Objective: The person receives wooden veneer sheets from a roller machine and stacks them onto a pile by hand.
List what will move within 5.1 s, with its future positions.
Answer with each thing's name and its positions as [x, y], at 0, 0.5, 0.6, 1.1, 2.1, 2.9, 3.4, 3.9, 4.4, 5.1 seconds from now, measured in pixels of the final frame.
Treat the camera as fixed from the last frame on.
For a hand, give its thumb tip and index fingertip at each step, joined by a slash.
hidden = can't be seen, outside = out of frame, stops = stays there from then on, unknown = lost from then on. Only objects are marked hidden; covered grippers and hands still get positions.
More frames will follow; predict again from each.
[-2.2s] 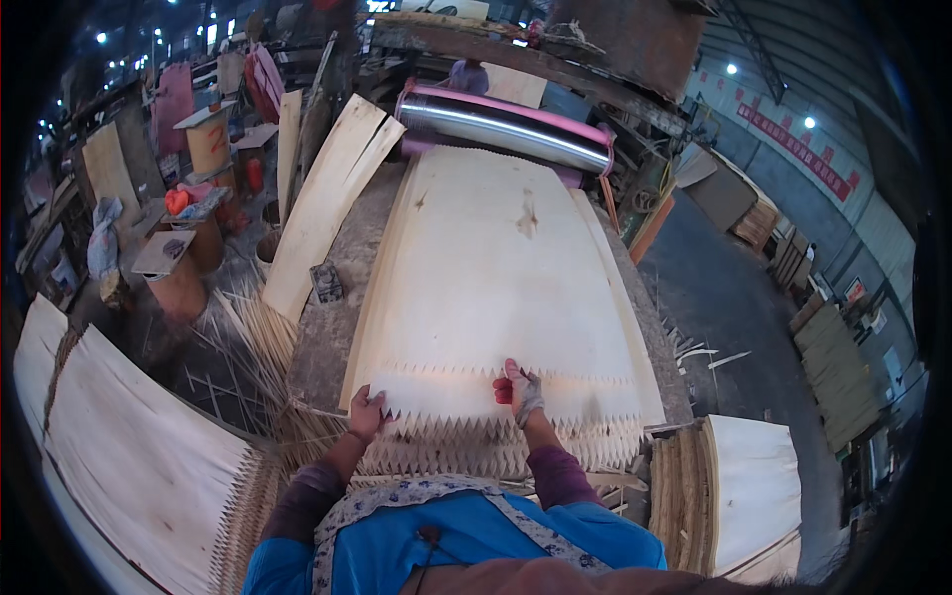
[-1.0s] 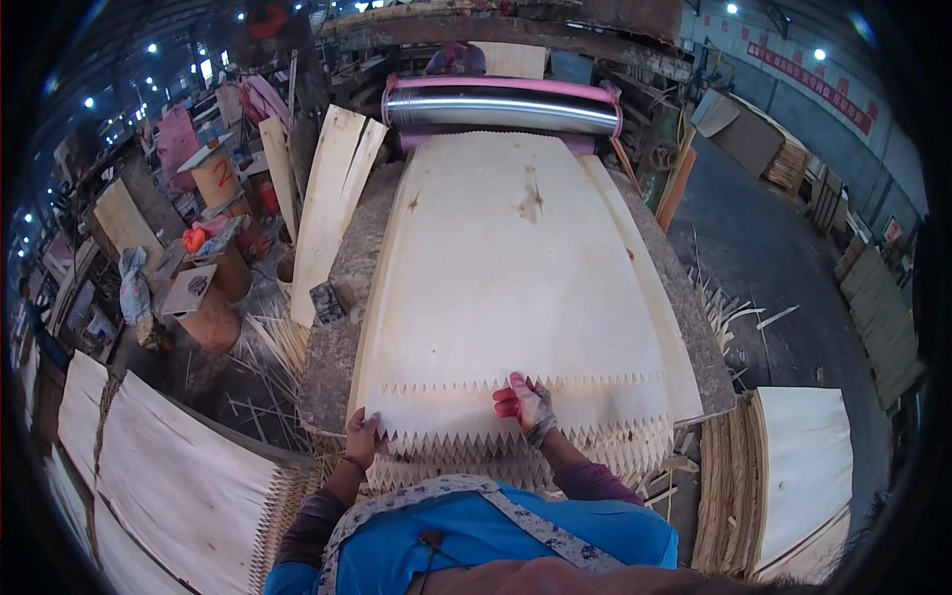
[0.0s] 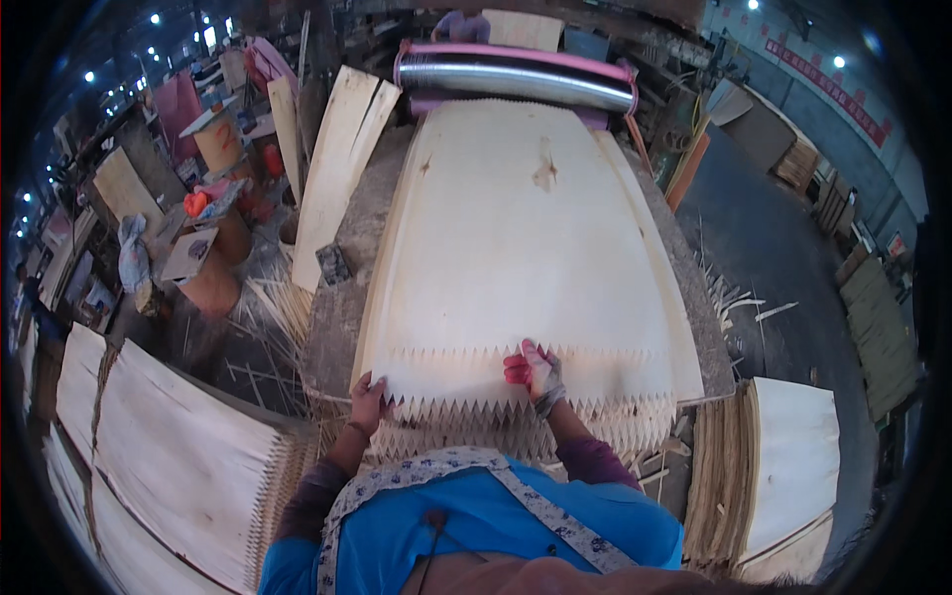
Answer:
pale veneer sheet with one large knot: [513, 211] [509, 214] [509, 211] [510, 177] [502, 155] [497, 105] hidden hidden hidden hidden
pale veneer sheet with two long knots: [483, 378] [483, 378] [483, 378] [483, 378] [483, 378] [504, 240] [496, 228] [496, 182] [490, 141] hidden
plain pale veneer sheet: hidden hidden hidden hidden hidden hidden hidden [502, 348] [502, 348] [482, 234]
left hand: [383, 380]/[385, 373] [381, 380]/[384, 372] [381, 381]/[383, 373] [381, 384]/[383, 377] [380, 386]/[382, 380] [380, 379]/[383, 372] [368, 356]/[372, 345] [362, 379]/[363, 370] [381, 390]/[371, 374] [360, 348]/[355, 334]
right hand: [530, 342]/[520, 349] [535, 338]/[522, 349] [540, 336]/[526, 350] [527, 286]/[522, 285] [514, 246]/[509, 242] [513, 341]/[497, 349] [549, 379]/[522, 390] [530, 267]/[522, 279] [500, 259]/[492, 258] [553, 393]/[531, 400]

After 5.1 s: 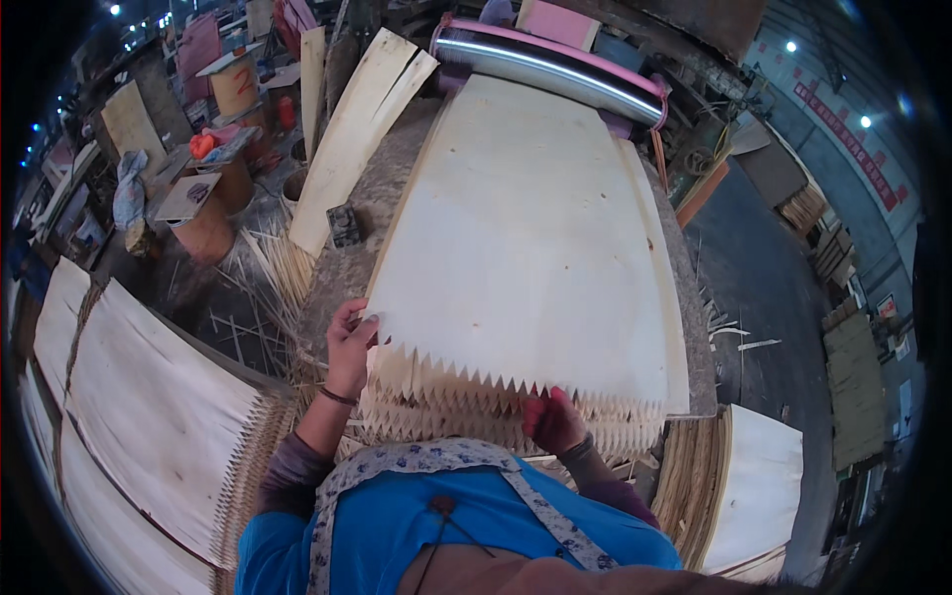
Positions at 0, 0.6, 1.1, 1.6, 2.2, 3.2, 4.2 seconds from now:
plain pale veneer sheet: [528, 223] [534, 167] [536, 124] [536, 124] [536, 124] hidden hidden
tan veneer sheet with small knots: hidden [491, 340] [491, 340] [525, 252] [517, 215] [522, 130] hidden
pale knotty veneer sheet: hidden hidden hidden hidden [483, 380] [483, 380] [505, 199]
left hand: [371, 320]/[367, 304] [360, 357]/[359, 346] [385, 372]/[377, 359] [396, 350]/[386, 336] [363, 336]/[361, 324] [391, 372]/[383, 353] [369, 346]/[365, 333]
right hand: [556, 389]/[535, 393] [551, 286]/[542, 287] [533, 230]/[520, 231] [522, 392]/[496, 403] [547, 341]/[532, 353] [532, 286]/[520, 281] [544, 313]/[530, 318]

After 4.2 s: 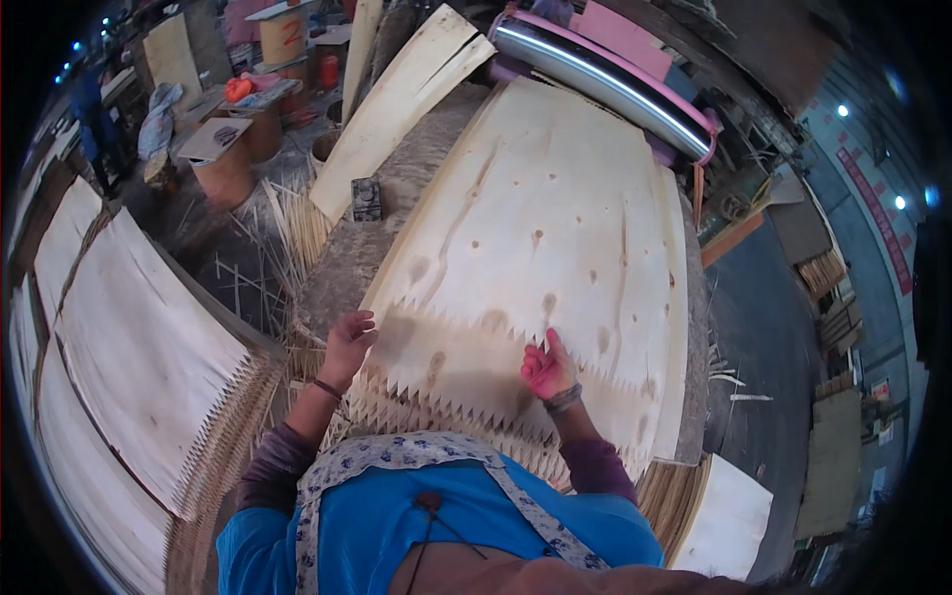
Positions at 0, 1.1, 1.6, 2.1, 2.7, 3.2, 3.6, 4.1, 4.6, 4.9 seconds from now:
pale knotty veneer sheet: [547, 211] [579, 115] hidden hidden hidden hidden hidden hidden hidden hidden
knotty veneer sheet with thin streak: [483, 364] [538, 258] [541, 237] [552, 188] [570, 140] [570, 140] hidden hidden hidden hidden
pale knotty veneer sheet: hidden hidden [466, 394] [466, 394] [466, 394] [540, 257] [543, 218] [545, 180] [565, 138] [565, 138]
brown-streaked veneer sheet: hidden hidden hidden hidden hidden hidden [481, 380] [481, 380] [481, 380] [530, 273]
left hand: [373, 331]/[371, 316] [386, 342]/[381, 326] [372, 332]/[370, 312] [367, 350]/[364, 336] [377, 357]/[375, 344] [388, 332]/[383, 314] [366, 338]/[363, 322] [365, 356]/[363, 344] [382, 361]/[373, 342] [380, 337]/[374, 320]
right hand: [558, 333]/[543, 336] [514, 414]/[486, 418] [537, 375]/[517, 375] [553, 279]/[544, 280] [549, 303]/[535, 296] [527, 420]/[496, 424] [537, 345]/[524, 346] [553, 257]/[547, 259] [549, 295]/[532, 290] [519, 415]/[489, 422]

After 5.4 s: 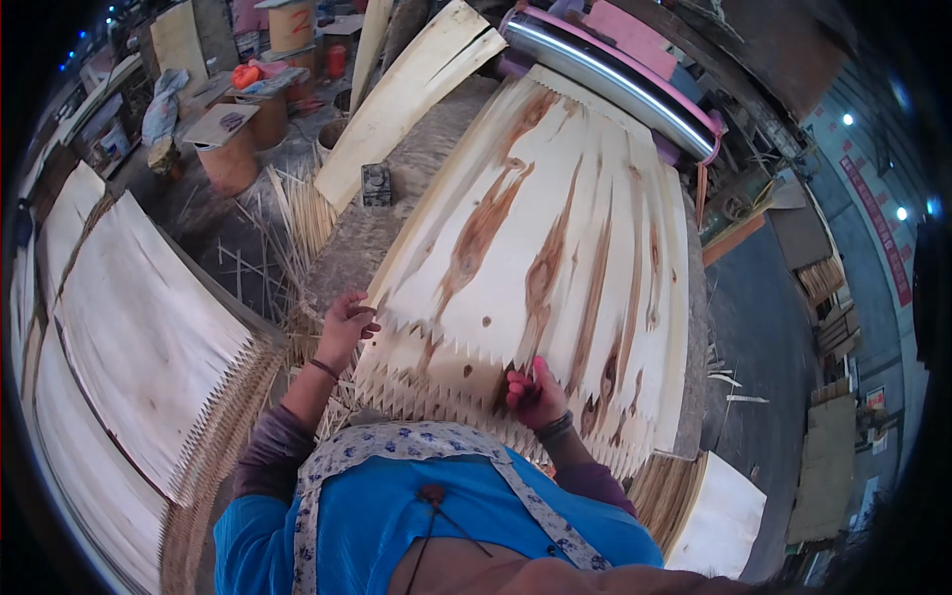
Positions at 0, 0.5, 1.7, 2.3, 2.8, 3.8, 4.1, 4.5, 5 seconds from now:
brown-streaked veneer sheet: [543, 231] [555, 184] hidden hidden hidden hidden hidden hidden hidden
brown-streaked veneer sheet: [476, 379] [476, 379] [562, 195] [584, 198] stops
left hand: [370, 313]/[368, 298] [359, 326]/[369, 334] [389, 353]/[384, 333] [392, 343]/[392, 336] stops
right hand: [543, 360]/[521, 364] [559, 272]/[551, 272] [564, 299]/[557, 295] stops

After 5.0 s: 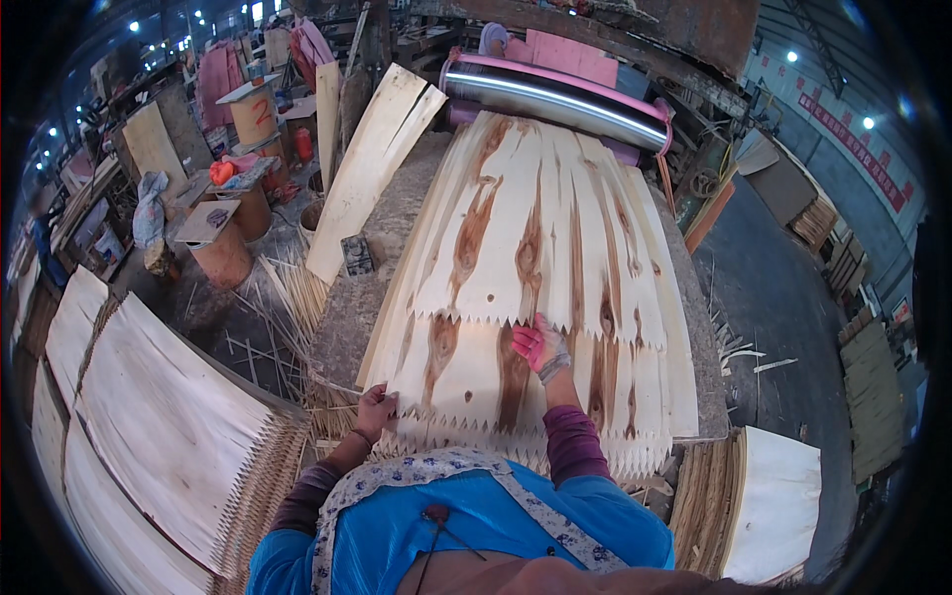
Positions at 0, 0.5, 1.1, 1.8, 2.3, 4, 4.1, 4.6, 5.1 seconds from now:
brown-streaked veneer sheet: [535, 219] [535, 217] [533, 217] [533, 208] [539, 170] hidden hidden hidden hidden
brown-streaked veneer sheet: [503, 373] [503, 373] [503, 373] [503, 373] [503, 373] [527, 199] [528, 182] [504, 133] [504, 133]
pale veneer sheet with tiny knots: hidden hidden hidden hidden hidden [501, 337] [501, 337] [506, 274] [499, 263]
left hand: [395, 395]/[396, 388] [395, 395]/[395, 388] [395, 395]/[396, 389] [394, 400]/[395, 394] [392, 401]/[391, 394] [388, 398]/[383, 388] [389, 396]/[384, 388] [395, 385]/[388, 379] [387, 348]/[380, 338]
right hand: [541, 317]/[535, 314] [543, 316]/[534, 315] [542, 317]/[534, 317] [539, 304]/[533, 306] [532, 259]/[523, 260] [538, 286]/[529, 293] [537, 259]/[530, 264] [511, 345]/[494, 352] [542, 417]/[513, 427]

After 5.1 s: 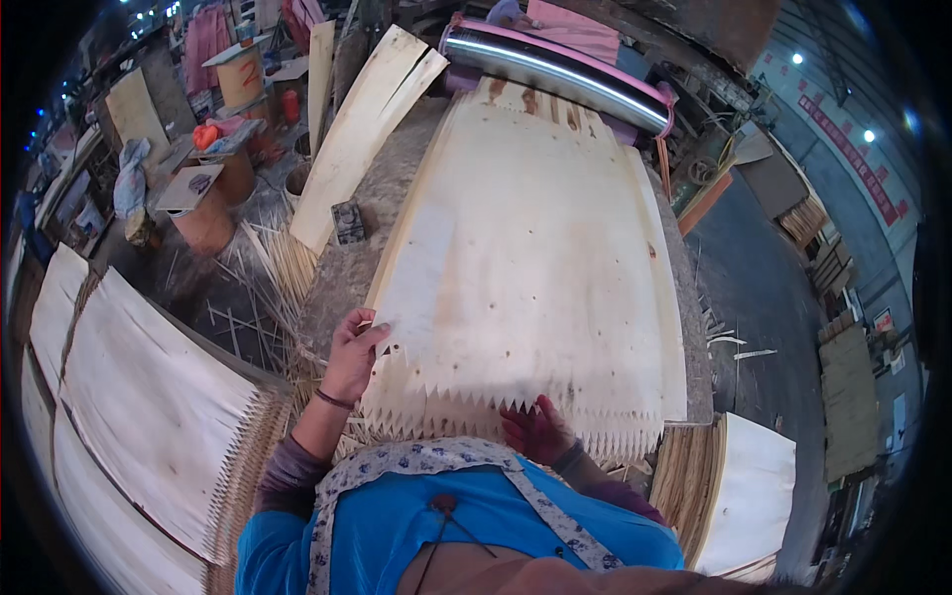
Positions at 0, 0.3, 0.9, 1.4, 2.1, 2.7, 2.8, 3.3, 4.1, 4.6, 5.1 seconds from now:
pale veneer sheet with tiny knots: [524, 245] [533, 224] [528, 160] [526, 115] [526, 115] hidden hidden hidden hidden hidden hidden
pale veneer sheet with a crack: hidden [478, 400] [478, 400] [506, 281] [518, 242] [523, 169] [523, 157] [516, 110] [516, 110] hidden hidden
pale veneer sheet with thin split: hidden hidden hidden hidden [488, 315] [488, 315] [488, 315] [493, 273] [499, 231] [509, 171] [519, 124]
left hand: [386, 327]/[379, 316] [367, 348]/[365, 337] [380, 379]/[372, 366] [392, 378]/[381, 364] [371, 354]/[370, 340] [366, 375]/[366, 366] [373, 377]/[369, 367] [373, 372]/[364, 355] [348, 369]/[341, 352] [363, 392]/[359, 380] [375, 385]/[366, 373]
right hand: [542, 399]/[512, 408] [536, 357]/[517, 360] [548, 220]/[540, 220] [533, 333]/[512, 335] [546, 388]/[524, 398] [539, 228]/[526, 232] [538, 217]/[522, 221] [530, 364]/[505, 371] [520, 352]/[499, 361] [515, 232]/[500, 233] [507, 346]/[484, 351]

